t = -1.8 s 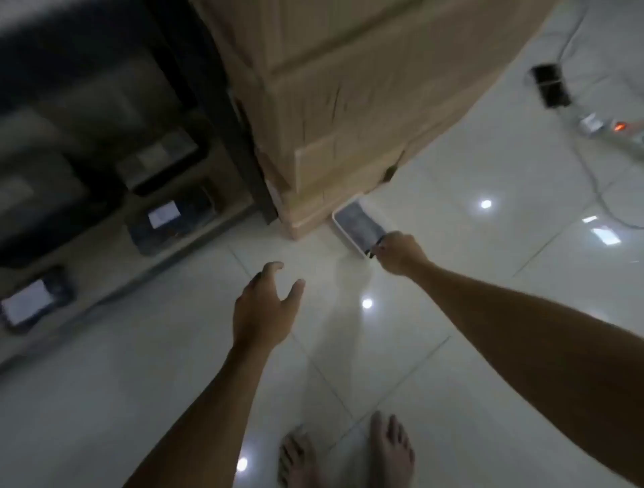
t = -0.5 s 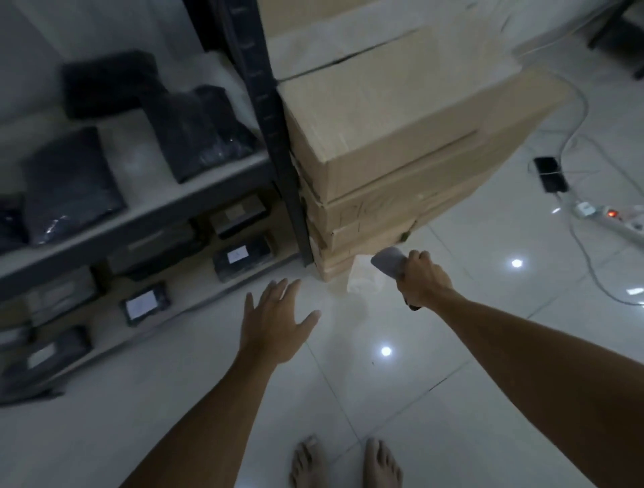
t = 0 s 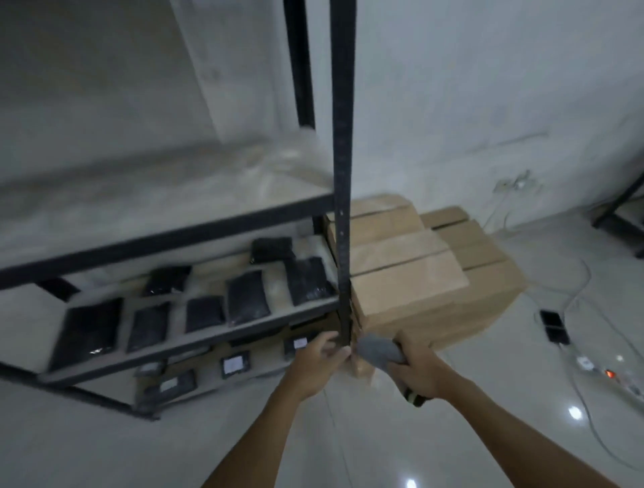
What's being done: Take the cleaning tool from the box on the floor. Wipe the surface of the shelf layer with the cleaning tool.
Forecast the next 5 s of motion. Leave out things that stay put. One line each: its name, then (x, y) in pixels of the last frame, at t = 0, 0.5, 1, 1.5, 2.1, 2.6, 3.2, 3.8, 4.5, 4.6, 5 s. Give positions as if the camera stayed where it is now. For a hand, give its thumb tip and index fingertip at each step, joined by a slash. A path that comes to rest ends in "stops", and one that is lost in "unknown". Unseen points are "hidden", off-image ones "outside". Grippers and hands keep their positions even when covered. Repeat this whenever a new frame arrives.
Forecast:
gray cleaning cloth with green stripe: (390, 360) (248, 270) (256, 207) (296, 136) (278, 144) (258, 155) (252, 158) (236, 152) (227, 165) (234, 153) (246, 160)
left hand: (352, 345)/(341, 333) (235, 236)/(229, 231) (163, 199)/(166, 196) (149, 203)/(148, 198) stops
right hand: (386, 364)/(396, 355) (218, 250)/(238, 253) (242, 193)/(247, 205) (299, 141)/(307, 140) (278, 138)/(286, 136) (258, 157)/(268, 160) (251, 161)/(260, 160) (238, 156)/(234, 142) (231, 165)/(223, 150) (236, 150)/(228, 137) (246, 160)/(243, 141)

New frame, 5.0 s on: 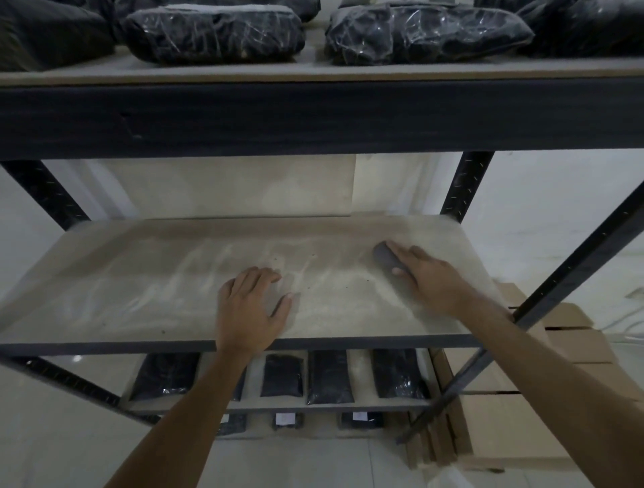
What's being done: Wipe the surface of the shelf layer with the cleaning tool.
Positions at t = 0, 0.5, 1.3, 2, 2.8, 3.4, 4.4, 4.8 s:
gray cleaning cloth with green stripe: (393, 263) (424, 250) (335, 340) (370, 242) (342, 266) (341, 257) (339, 242) (324, 278)
left hand: (287, 294)/(277, 281) (286, 295)/(275, 281) (281, 295)/(275, 280) (255, 292)/(249, 278) stops
right hand: (396, 265)/(392, 237) (425, 256)/(427, 231) (339, 348)/(329, 310) (368, 246)/(368, 227) (344, 270)/(331, 251) (341, 259)/(329, 242) (342, 244)/(335, 226) (329, 280)/(317, 261)

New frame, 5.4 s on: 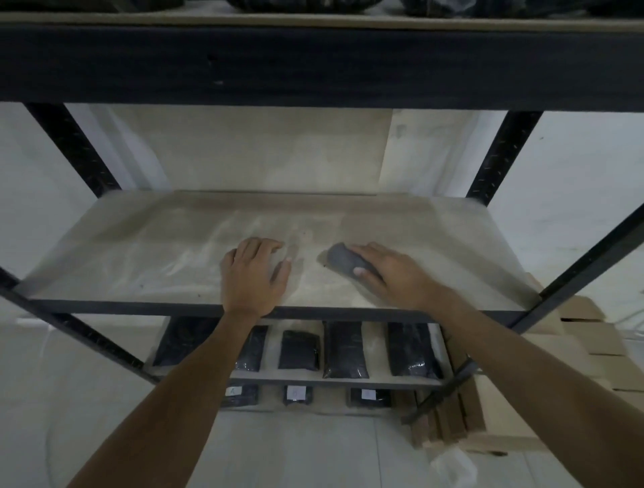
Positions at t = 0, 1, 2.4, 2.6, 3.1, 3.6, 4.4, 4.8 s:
gray cleaning cloth with green stripe: (351, 264) (355, 257) (342, 204) (331, 199) (324, 219) (312, 231) (304, 239) (295, 258)
left hand: (283, 263)/(278, 250) (264, 264)/(261, 253) (243, 257)/(238, 248) (245, 254)/(239, 247) (245, 254)/(239, 244) (244, 258)/(238, 248) (224, 261)/(223, 254) (220, 261)/(223, 252)
right hand: (356, 266)/(350, 244) (356, 261)/(351, 239) (338, 208)/(335, 196) (331, 200)/(324, 187) (323, 217)/(312, 206) (317, 234)/(306, 217) (308, 242)/(300, 228) (298, 261)/(292, 245)

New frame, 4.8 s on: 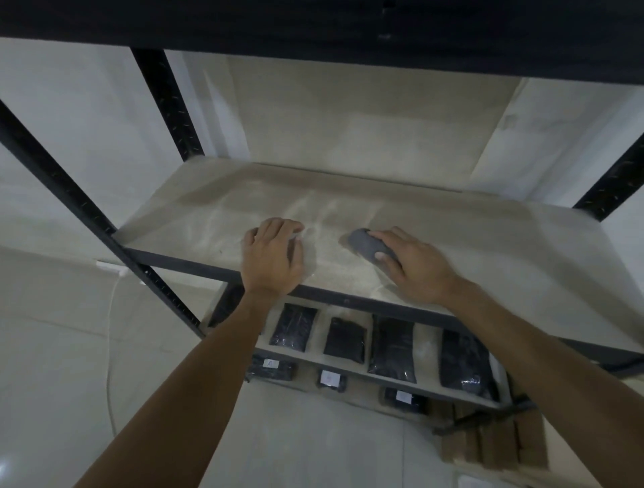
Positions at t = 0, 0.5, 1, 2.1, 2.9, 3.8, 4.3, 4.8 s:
gray cleaning cloth with green stripe: (373, 249) (359, 269) (383, 239) (398, 232) (413, 183) (356, 201) (335, 204) (321, 213)
left hand: (297, 240)/(298, 230) (296, 240)/(299, 231) (268, 226)/(271, 217) (269, 227)/(271, 219) (267, 227)/(268, 219) (259, 221)/(262, 215) (229, 218)/(232, 214) (225, 218)/(230, 216)
right hand: (378, 252)/(371, 234) (364, 272)/(357, 251) (385, 244)/(384, 219) (400, 235)/(399, 215) (412, 185)/(414, 167) (360, 203)/(354, 183) (340, 208)/(330, 187) (327, 218)/(320, 196)

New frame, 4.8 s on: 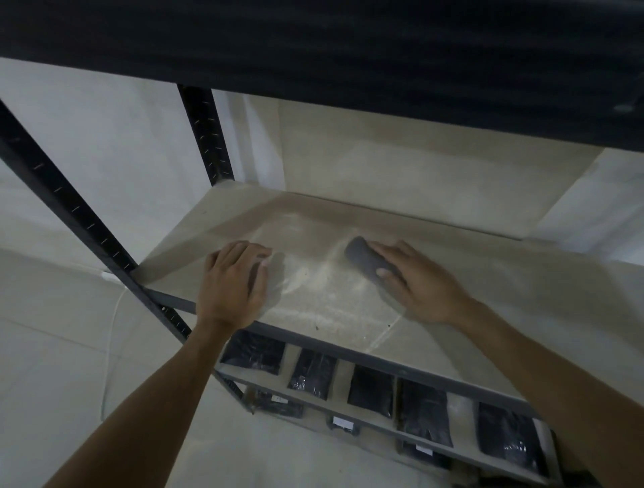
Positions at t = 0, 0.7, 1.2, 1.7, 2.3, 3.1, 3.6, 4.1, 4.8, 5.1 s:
gray cleaning cloth with green stripe: (371, 263) (411, 264) (472, 260) (457, 260) (424, 243) (362, 246) (366, 215) (352, 210) (348, 229) (334, 247)
left hand: (262, 263)/(265, 258) (261, 265)/(265, 256) (263, 265)/(266, 257) (262, 268)/(266, 259) (261, 263)/(265, 256) (260, 263)/(263, 255) (259, 262)/(262, 257) (261, 264)/(262, 258) (231, 272)/(233, 255) (232, 271)/(233, 255)
right hand: (380, 270)/(369, 242) (416, 272)/(406, 242) (478, 273)/(481, 247) (465, 270)/(472, 244) (432, 253)/(439, 228) (366, 255)/(364, 231) (372, 223)/(370, 206) (362, 214)/(357, 196) (352, 234)/(345, 215) (337, 252)/(332, 235)

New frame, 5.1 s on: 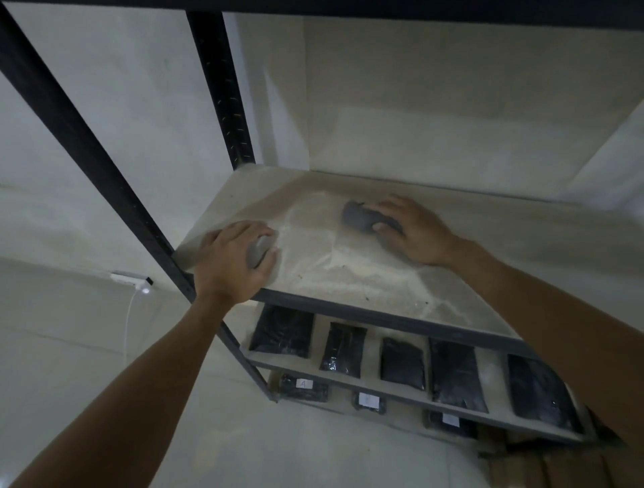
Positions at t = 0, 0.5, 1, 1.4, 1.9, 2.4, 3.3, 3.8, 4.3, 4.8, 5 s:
gray cleaning cloth with green stripe: (370, 219) (412, 214) (394, 276) (460, 240) (420, 306) (355, 328) (356, 179) (323, 174) (333, 175) (348, 175) (316, 204)
left hand: (272, 249)/(270, 234) (270, 249)/(269, 234) (270, 249)/(268, 236) (270, 249)/(268, 237) (269, 247)/(268, 238) (175, 217)/(177, 260) (75, 130)/(133, 176) (69, 129)/(131, 175) stops
right hand: (375, 224)/(366, 208) (418, 222)/(406, 199) (406, 280)/(396, 258) (467, 243)/(460, 224) (429, 317)/(423, 292) (362, 339)/(360, 301) (358, 185)/(360, 172) (330, 177)/(322, 160) (339, 181)/(337, 167) (355, 179)/(354, 168) (324, 206)/(320, 197)

